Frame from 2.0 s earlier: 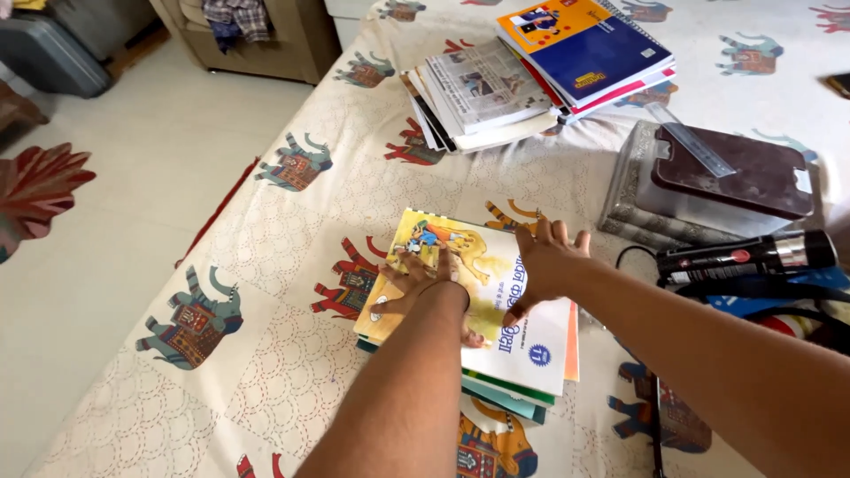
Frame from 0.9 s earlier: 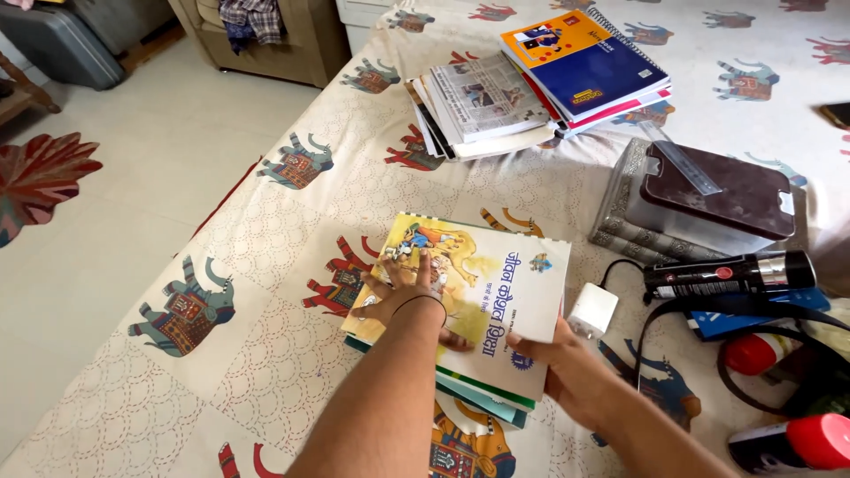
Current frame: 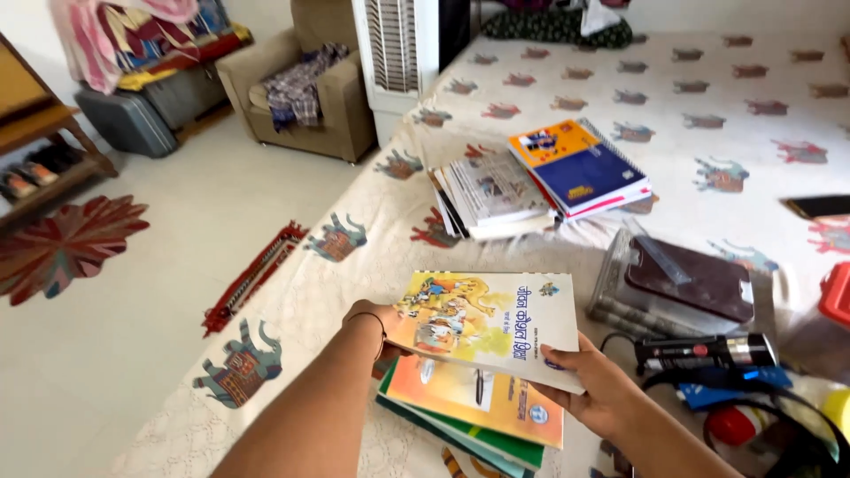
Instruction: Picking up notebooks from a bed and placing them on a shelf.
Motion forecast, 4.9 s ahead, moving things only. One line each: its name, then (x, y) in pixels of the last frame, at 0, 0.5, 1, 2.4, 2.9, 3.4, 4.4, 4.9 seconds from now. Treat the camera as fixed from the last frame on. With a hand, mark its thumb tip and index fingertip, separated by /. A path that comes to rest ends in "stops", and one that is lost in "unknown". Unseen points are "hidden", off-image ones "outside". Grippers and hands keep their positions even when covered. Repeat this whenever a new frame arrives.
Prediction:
white and yellow illustrated book: (485, 323) (411, 210) outside hidden hidden hidden hidden hidden
left hand: (403, 313)/(395, 327) (250, 221)/(265, 241) unknown
right hand: (546, 348)/(542, 331) (522, 222)/(498, 217) outside unknown

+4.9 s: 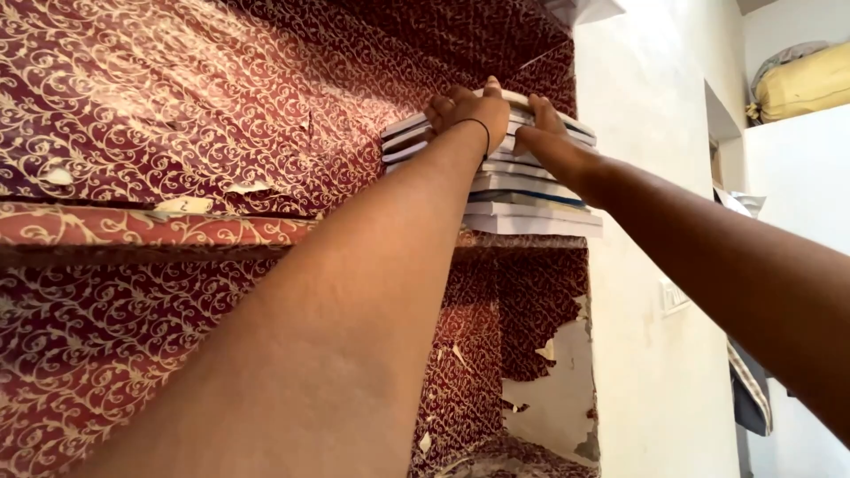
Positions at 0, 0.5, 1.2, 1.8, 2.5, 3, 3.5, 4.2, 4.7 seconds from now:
white and yellow illustrated book: (511, 104) (515, 101) (489, 115) (489, 115) (489, 115) hidden hidden hidden hidden
left hand: (492, 79)/(447, 84) (502, 91)/(470, 77) (509, 125)/(475, 101) (689, 178)/(653, 117) outside unknown
right hand: (513, 147)/(533, 95) (517, 103)/(531, 86) (558, 175)/(587, 125) (703, 195)/(747, 115) outside unknown

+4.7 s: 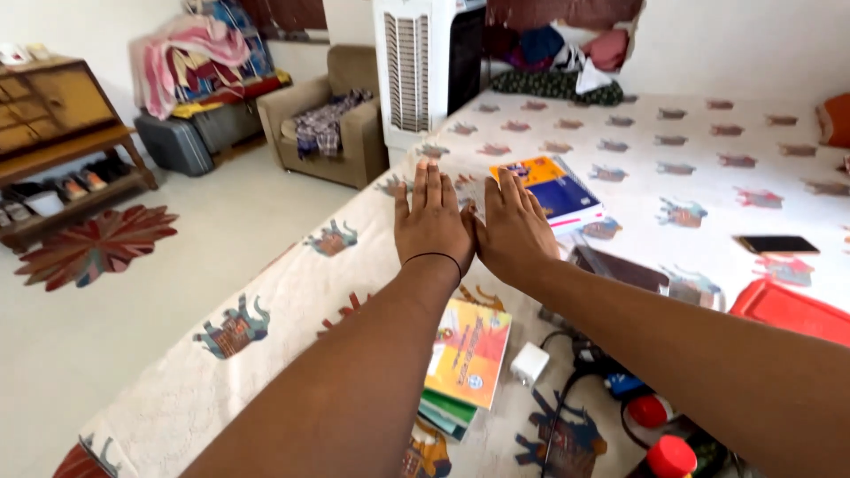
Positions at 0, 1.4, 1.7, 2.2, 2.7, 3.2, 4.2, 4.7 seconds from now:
orange and pink book: (458, 349) (458, 349) (444, 327) (443, 330) (444, 346) (446, 347) (429, 358) (420, 339)
left hand: (469, 204)/(440, 170) (421, 347)/(410, 323) (420, 355)/(389, 308) (422, 357)/(385, 308) (417, 363)/(395, 307) (420, 363)/(396, 308) (396, 315)/(372, 319) (373, 322)/(359, 337)
right hand: (474, 217)/(494, 180) (431, 342)/(428, 329) (427, 350)/(451, 306) (432, 354)/(455, 296) (448, 356)/(476, 301) (445, 355)/(480, 301) (457, 334)/(479, 337) (461, 330)/(471, 321)

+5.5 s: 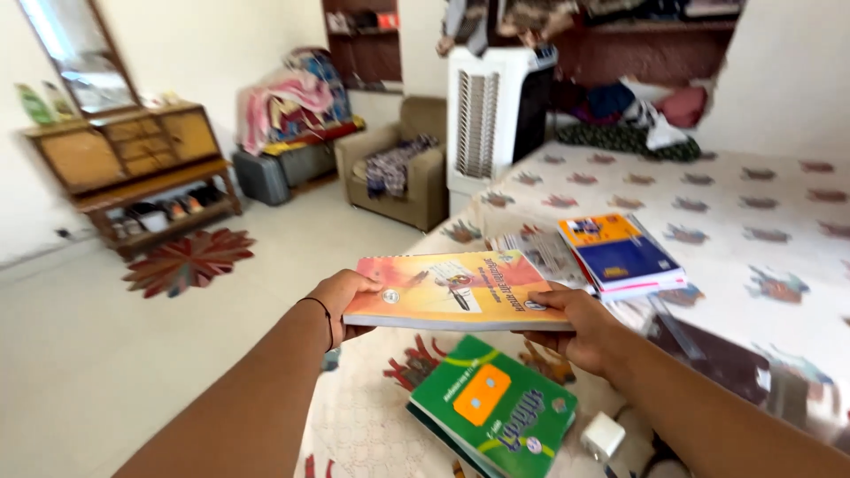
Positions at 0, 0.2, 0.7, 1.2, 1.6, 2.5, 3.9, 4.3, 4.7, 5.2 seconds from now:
orange and pink book: (456, 291) (409, 250) (92, 101) outside hidden hidden hidden hidden hidden hidden
left hand: (378, 283)/(380, 284) (313, 248)/(316, 250) outside unknown
right hand: (537, 292)/(525, 287) (501, 246)/(489, 248) (257, 91)/(251, 119) outside outside unknown

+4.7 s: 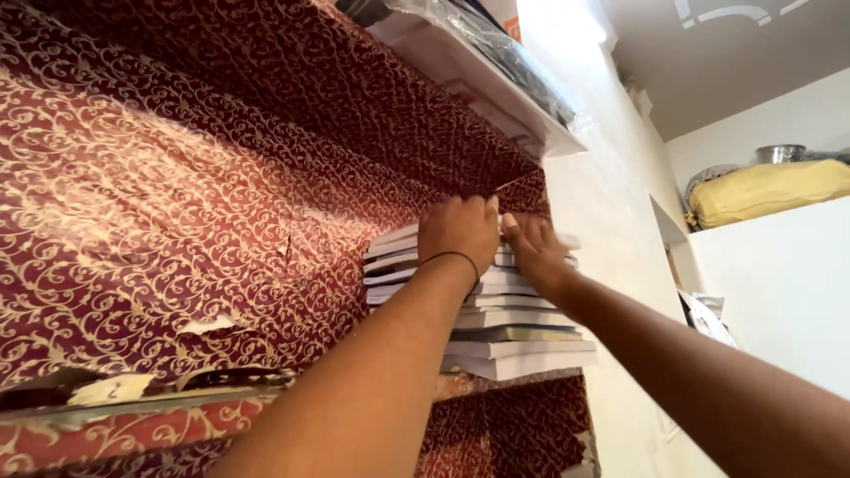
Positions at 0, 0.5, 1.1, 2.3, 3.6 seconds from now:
orange and pink book: (498, 226) (476, 220) (476, 223) (453, 239) hidden
left hand: (495, 196)/(480, 216) (491, 201)/(448, 195) (475, 201)/(451, 192) (691, 247)/(656, 206) unknown
right hand: (506, 217)/(510, 216) (504, 218)/(499, 207) (507, 219)/(509, 208) (719, 264)/(728, 206) unknown

